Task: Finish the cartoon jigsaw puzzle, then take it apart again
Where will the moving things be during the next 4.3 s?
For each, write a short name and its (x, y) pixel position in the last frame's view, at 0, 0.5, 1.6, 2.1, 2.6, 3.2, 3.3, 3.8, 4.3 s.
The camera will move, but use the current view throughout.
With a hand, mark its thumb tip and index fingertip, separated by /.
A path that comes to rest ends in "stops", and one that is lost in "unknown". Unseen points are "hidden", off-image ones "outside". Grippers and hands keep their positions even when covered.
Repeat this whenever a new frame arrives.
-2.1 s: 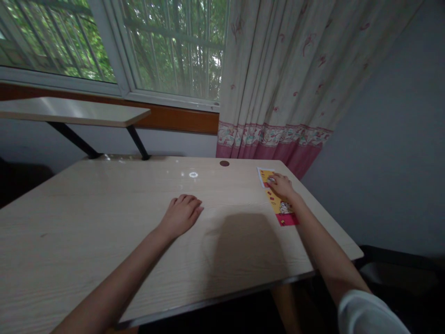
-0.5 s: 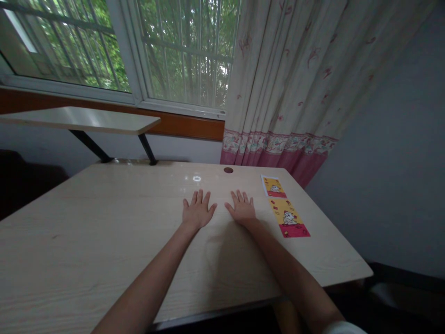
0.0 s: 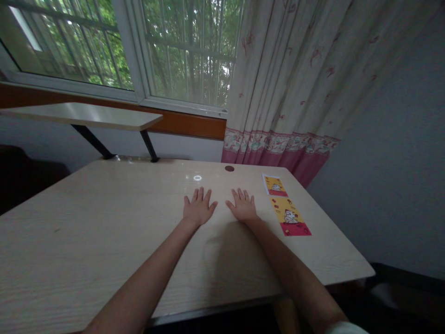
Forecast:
yellow and red cartoon jigsaw puzzle: (291, 216) (291, 216) (291, 216) (285, 223) (263, 221) (231, 222) stops
white-bordered cartoon reference card: (275, 186) (275, 186) (275, 186) (275, 186) (275, 186) (272, 184) (268, 183) (204, 185) (157, 177)
left hand: (216, 202)/(210, 191) (216, 202)/(210, 191) (216, 201)/(210, 190) (214, 203)/(210, 193) (213, 206)/(210, 201) (218, 213)/(219, 206) (219, 213)/(221, 205) (206, 204)/(209, 195) (164, 188)/(156, 188)

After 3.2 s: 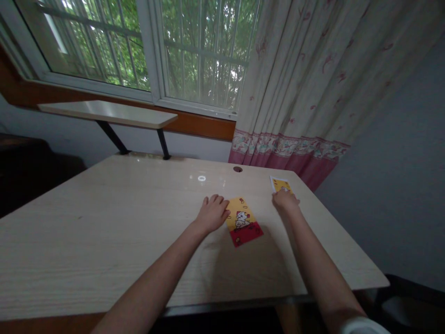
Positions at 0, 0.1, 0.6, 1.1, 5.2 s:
white-bordered cartoon reference card: (282, 186) (278, 185) (216, 183) (172, 173) (147, 172)
left hand: (229, 211)/(229, 204) (229, 211)/(231, 204) (218, 201)/(220, 194) (177, 184)/(169, 184) unknown
right hand: (276, 193)/(281, 193) (273, 191)/(276, 191) (225, 195)/(220, 191) (250, 209)/(247, 201) unknown

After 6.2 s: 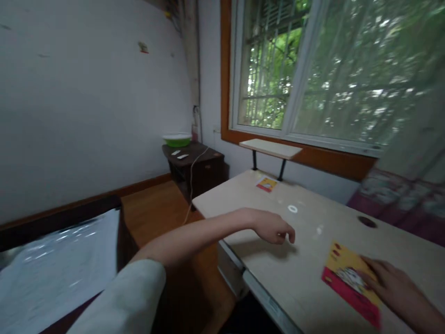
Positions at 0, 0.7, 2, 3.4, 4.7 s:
yellow and red cartoon jigsaw puzzle: hidden (350, 283) (350, 260) (347, 267) (340, 264)
left hand: (281, 242)/(292, 245) (338, 262)/(330, 252) (350, 253)/(348, 249) (349, 260)/(347, 257) (337, 250)/(332, 247)

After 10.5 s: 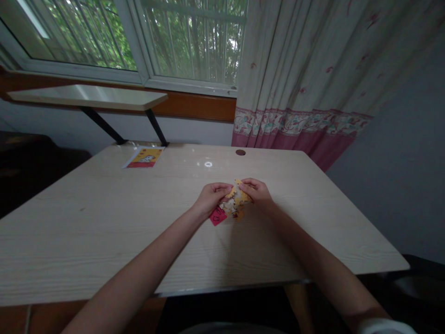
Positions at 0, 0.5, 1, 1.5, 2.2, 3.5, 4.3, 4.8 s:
right hand: (239, 186)/(239, 186) (238, 196)/(232, 187) (237, 190)/(238, 186) (237, 189)/(238, 184) (236, 190)/(236, 189) (236, 190)/(237, 188) (238, 188)/(237, 187) (235, 190)/(236, 188)

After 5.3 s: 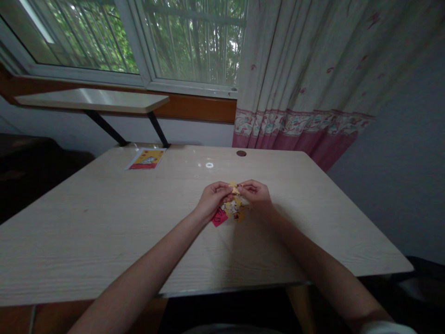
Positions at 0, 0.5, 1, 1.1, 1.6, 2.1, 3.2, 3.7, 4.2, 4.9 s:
yellow and red cartoon jigsaw puzzle: (229, 206) (229, 206) (229, 207) (229, 206) (229, 207) (226, 208) (220, 203) stops
left hand: (234, 189)/(230, 189) (234, 188)/(230, 188) (231, 189)/(229, 189) (232, 189)/(230, 190) (235, 192)/(235, 192) (225, 191)/(228, 188) (217, 205)/(216, 198) (219, 200)/(221, 195) (224, 195)/(223, 191) (222, 187)/(220, 186)
right hand: (238, 189)/(239, 188) (238, 189)/(239, 187) (242, 187)/(240, 186) (243, 185)/(240, 184) (238, 191)/(236, 192) (235, 204)/(232, 193) (246, 192)/(242, 187) (242, 221)/(239, 215) (240, 198)/(236, 197) (242, 194)/(239, 193)

